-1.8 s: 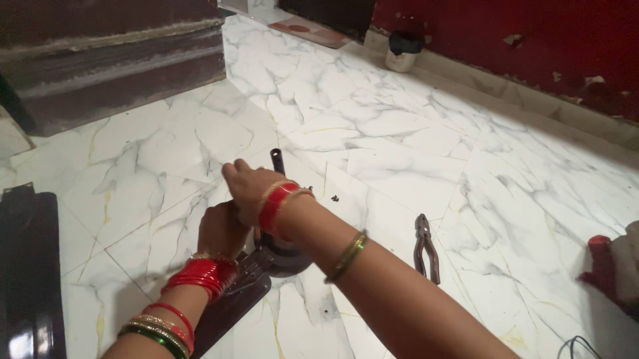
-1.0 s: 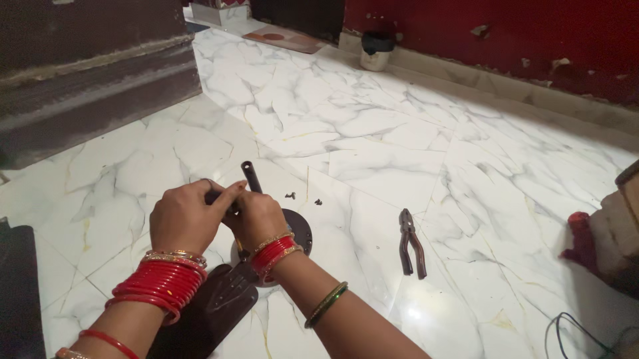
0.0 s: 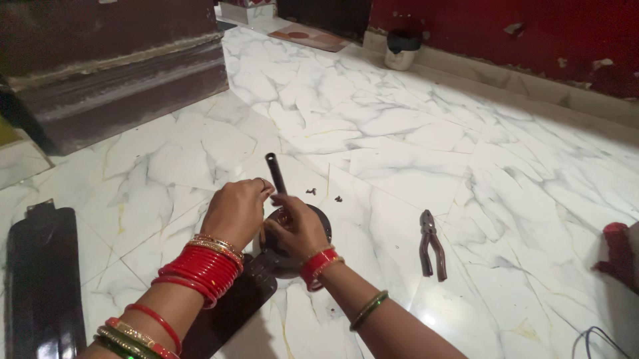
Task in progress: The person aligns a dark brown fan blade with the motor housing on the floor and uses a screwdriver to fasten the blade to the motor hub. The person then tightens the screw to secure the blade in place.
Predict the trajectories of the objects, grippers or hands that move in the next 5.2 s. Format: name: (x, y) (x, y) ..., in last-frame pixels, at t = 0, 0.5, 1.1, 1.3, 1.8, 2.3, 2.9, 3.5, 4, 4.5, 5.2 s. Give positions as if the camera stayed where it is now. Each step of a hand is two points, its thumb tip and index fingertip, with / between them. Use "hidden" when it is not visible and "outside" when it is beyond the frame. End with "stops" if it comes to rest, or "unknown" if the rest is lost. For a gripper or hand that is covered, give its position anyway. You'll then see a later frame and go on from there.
screwdriver with green handle and orange shaft: (263, 225) (254, 222) (252, 215) (250, 216) (245, 215) (243, 217) (244, 214) (241, 217) (242, 223) stops
left hand: (268, 189)/(266, 192) (253, 188)/(258, 179) (247, 191)/(248, 187) (257, 194)/(244, 190) (239, 189)/(234, 185) (245, 191)/(226, 193) (238, 192)/(234, 185) (231, 200)/(241, 189) (241, 196)/(231, 192) (250, 198)/(227, 197) (244, 196)/(224, 196)
right hand: (269, 224)/(275, 201) (248, 206)/(250, 194) (245, 209)/(247, 192) (248, 209)/(248, 194) (238, 207)/(241, 187) (235, 206)/(242, 195) (239, 205)/(239, 182) (237, 209)/(232, 188) (232, 216)/(237, 198) (238, 214)/(239, 205) (230, 215)/(233, 200)

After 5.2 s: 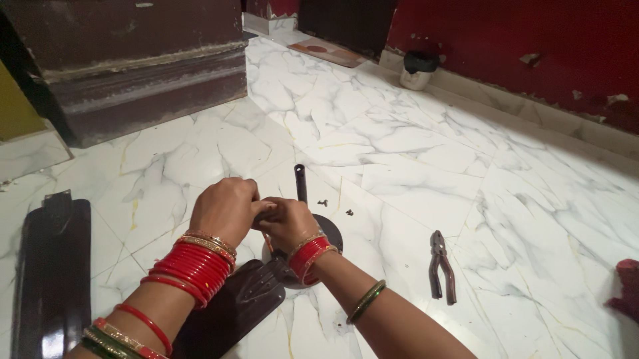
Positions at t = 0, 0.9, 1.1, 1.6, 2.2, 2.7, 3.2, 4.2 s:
screwdriver with green handle and orange shaft: (267, 232) (265, 232) (263, 232) (268, 236) (281, 236) hidden hidden hidden
dark brown fan blade: (228, 317) (228, 317) (228, 317) (228, 317) (221, 330) (218, 331) (195, 322) (159, 312)
round fan motor housing with rod: (305, 249) (305, 249) (305, 249) (305, 249) (305, 249) (305, 249) (308, 270) (297, 263)
left hand: (271, 206)/(251, 204) (267, 198)/(243, 210) (266, 201)/(242, 206) (274, 203)/(250, 211) (256, 308)/(237, 281) (225, 327)/(208, 288) (208, 319)/(190, 292) (209, 289)/(186, 278)
right hand: (255, 223)/(258, 209) (253, 224)/(253, 215) (256, 224)/(254, 216) (257, 223)/(258, 215) (283, 222)/(286, 221) (282, 244)/(287, 245) (298, 262)/(305, 263) (275, 223)/(288, 222)

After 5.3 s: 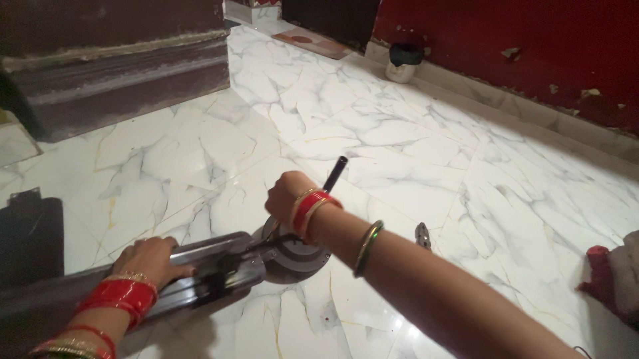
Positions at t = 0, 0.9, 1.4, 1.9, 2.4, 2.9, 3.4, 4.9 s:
screwdriver with green handle and orange shaft: (277, 226) (318, 223) (355, 253) (346, 266) (337, 254) stops
dark brown fan blade: (150, 294) (147, 300) (153, 307) (157, 314) (164, 316) (171, 316) (172, 310) (159, 214)
left hand: (196, 273)/(172, 255) (192, 281)/(161, 269) (192, 287)/(161, 278) (192, 294)/(161, 284) (196, 301)/(165, 287) (202, 302)/(184, 259) (258, 280)/(256, 249) (286, 239)/(282, 203)
right hand: (296, 221)/(297, 216) (331, 225)/(344, 226) (380, 256)/(373, 257) (361, 268)/(360, 264) (307, 245)/(307, 210) (313, 263)/(310, 215) (315, 261)/(305, 217) (292, 275)/(310, 253)

